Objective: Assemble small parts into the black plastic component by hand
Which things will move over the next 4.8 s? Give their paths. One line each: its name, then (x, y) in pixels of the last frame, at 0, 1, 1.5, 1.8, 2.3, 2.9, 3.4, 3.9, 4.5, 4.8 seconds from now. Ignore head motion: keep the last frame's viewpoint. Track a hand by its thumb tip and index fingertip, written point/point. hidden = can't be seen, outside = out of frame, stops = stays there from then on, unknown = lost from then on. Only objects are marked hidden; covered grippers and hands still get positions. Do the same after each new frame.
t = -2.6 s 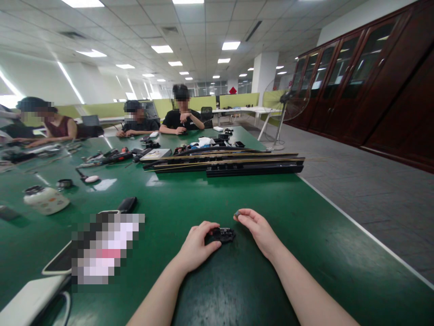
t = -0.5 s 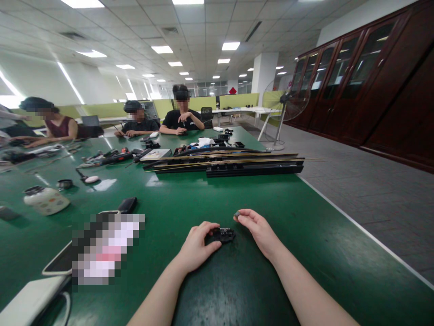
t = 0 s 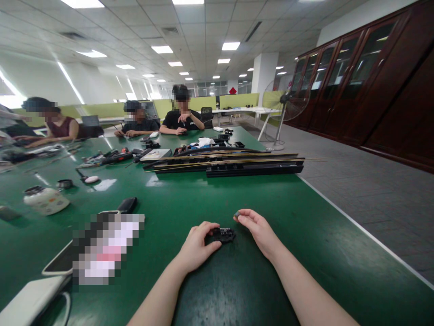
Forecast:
small gray scroll wheel: (237, 216) (236, 215) (236, 215) (236, 215) (236, 216) (236, 215) (235, 216) (223, 233) stops
right hand: (239, 216)/(238, 214) (238, 216)/(237, 214) (238, 217)/(237, 215) (238, 216)/(237, 215) (238, 216)/(237, 214) (238, 216)/(237, 215) (237, 217)/(236, 213) (226, 244)/(221, 236) stops

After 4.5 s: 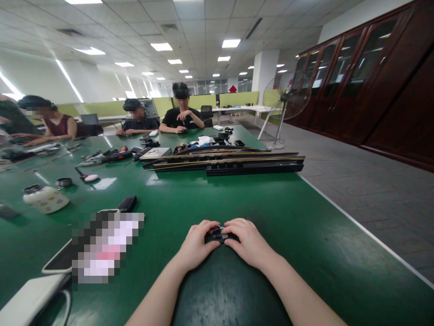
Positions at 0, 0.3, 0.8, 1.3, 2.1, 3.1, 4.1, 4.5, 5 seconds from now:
small gray scroll wheel: (222, 233) (223, 233) (223, 233) (222, 226) (222, 224) (230, 218) (245, 209) stops
left hand: (218, 243)/(221, 226) (218, 242)/(221, 226) (218, 242)/(221, 227) (216, 234)/(216, 218) (218, 234)/(217, 221) (220, 237)/(220, 223) (220, 238)/(219, 222) stops
right hand: (226, 242)/(220, 235) (226, 240)/(220, 232) (226, 243)/(221, 234) (227, 236)/(223, 221) (226, 232)/(222, 223) (232, 220)/(231, 216) (248, 208)/(246, 207) stops

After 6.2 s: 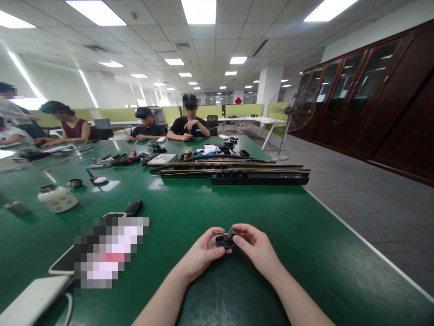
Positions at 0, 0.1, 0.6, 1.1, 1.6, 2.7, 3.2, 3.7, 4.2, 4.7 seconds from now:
small gray scroll wheel: (231, 233) (229, 239) (228, 243) (228, 238) (229, 233) (228, 233) (227, 234) (228, 237) (228, 239) (230, 241)
left hand: (225, 251)/(224, 233) (225, 251)/(224, 233) (225, 250)/(225, 233) (223, 245)/(223, 231) (225, 243)/(220, 227) (223, 239)/(220, 229) (223, 238)/(220, 229) (219, 243)/(220, 230) (220, 245)/(222, 235) (222, 250)/(224, 236)
right hand: (234, 237)/(232, 228) (231, 243)/(228, 235) (230, 251)/(227, 243) (232, 245)/(228, 230) (234, 240)/(233, 224) (233, 238)/(235, 224) (234, 239)/(233, 225) (235, 243)/(232, 231) (235, 243)/(232, 231) (232, 248)/(228, 237)

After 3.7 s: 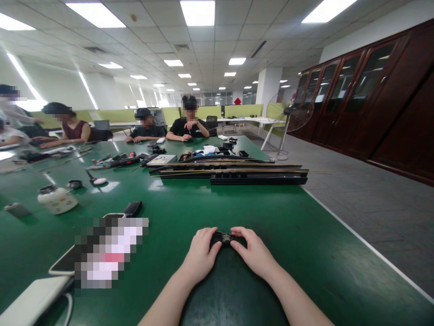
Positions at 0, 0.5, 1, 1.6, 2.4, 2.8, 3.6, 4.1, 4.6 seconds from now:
small gray scroll wheel: (227, 236) (227, 238) (228, 241) (228, 242) (231, 234) (237, 225) (242, 221) stops
left hand: (218, 242)/(219, 230) (218, 245)/(221, 235) (221, 250)/(223, 235) stops
right hand: (234, 242)/(231, 230) (234, 242)/(231, 231) (230, 248)/(226, 237) (232, 250)/(227, 242) (233, 236)/(232, 230) (238, 227)/(238, 223) (246, 222)/(243, 218) stops

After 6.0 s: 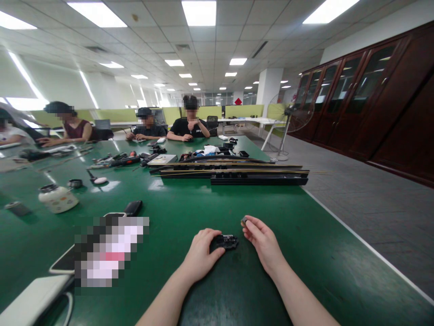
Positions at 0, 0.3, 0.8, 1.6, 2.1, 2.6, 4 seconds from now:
small gray scroll wheel: (243, 221) (244, 220) (242, 222) (228, 242) (228, 243) (227, 240) (227, 237)
left hand: (222, 249)/(223, 235) (222, 249)/(223, 235) (222, 249)/(223, 235) (221, 251)/(223, 236) (221, 250)/(223, 236) (219, 246)/(221, 231) (217, 240)/(220, 229)
right hand: (247, 222)/(245, 218) (246, 222)/(245, 217) (244, 223)/(242, 219) (230, 249)/(226, 244) (232, 251)/(225, 242) (233, 248)/(228, 234) (233, 242)/(228, 234)

